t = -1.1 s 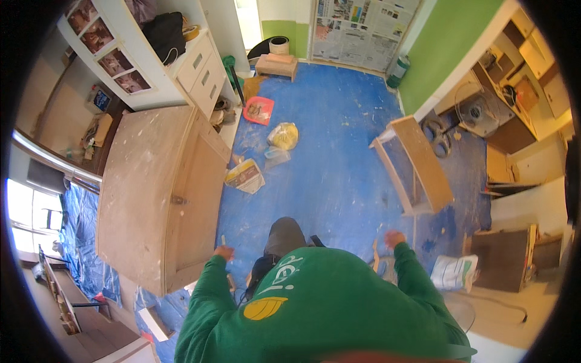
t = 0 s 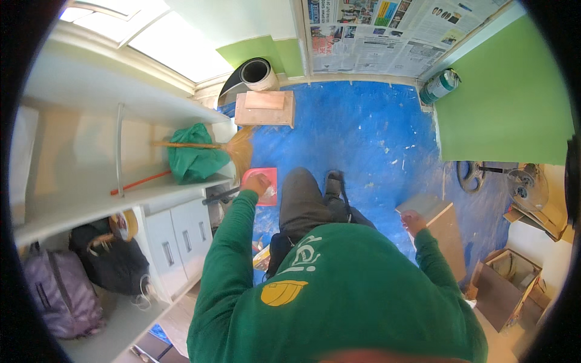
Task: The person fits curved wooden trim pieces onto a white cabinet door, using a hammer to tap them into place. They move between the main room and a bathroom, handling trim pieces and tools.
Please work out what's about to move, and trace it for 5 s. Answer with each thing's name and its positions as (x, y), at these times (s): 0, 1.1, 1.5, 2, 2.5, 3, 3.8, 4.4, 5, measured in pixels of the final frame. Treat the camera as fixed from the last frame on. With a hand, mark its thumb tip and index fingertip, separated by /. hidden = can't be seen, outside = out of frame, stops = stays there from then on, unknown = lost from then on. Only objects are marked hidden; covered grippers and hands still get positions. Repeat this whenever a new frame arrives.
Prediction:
small wooden step stool: (264, 113) (272, 120) (263, 137) (299, 125) (456, 197) (458, 351) outside outside outside
small rectangular wooden board: (265, 100) (260, 102) (250, 130) (287, 127) (446, 190) (461, 341) outside outside outside
left hand: (270, 184)/(264, 180) (270, 116)/(275, 108) (257, 144)/(258, 140) (282, 129)/(285, 119) (449, 194)/(452, 174) (479, 338)/(482, 334) outside outside outside
right hand: (403, 221)/(401, 222) (353, 256)/(357, 254) (354, 238)/(359, 239) (307, 284)/(312, 287) (288, 287)/(288, 286) (319, 315)/(317, 313) (299, 342)/(298, 339) outside outside

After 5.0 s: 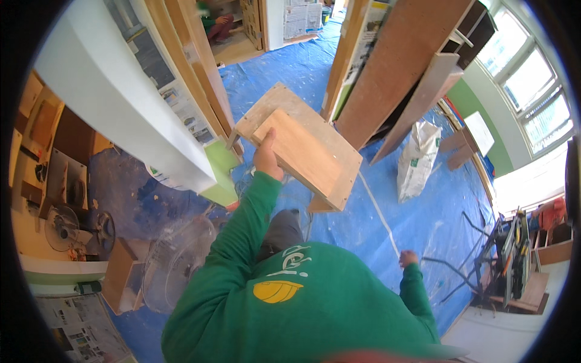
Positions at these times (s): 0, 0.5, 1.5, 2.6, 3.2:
small wooden step stool: (304, 145) (273, 89) (245, 32) (224, 23) (212, 27)
small rectangular wooden board: (298, 152) (269, 94) (243, 35) (225, 22) (213, 22)
left hand: (268, 131)/(269, 129) (246, 83)/(252, 89) (229, 27)/(234, 31) (214, 21)/(217, 22) (235, 22)/(238, 27)
right hand: (396, 254)/(396, 255) (367, 178)/(368, 182) (312, 67)/(314, 73) (296, 41)/(298, 44) (292, 34)/(293, 36)

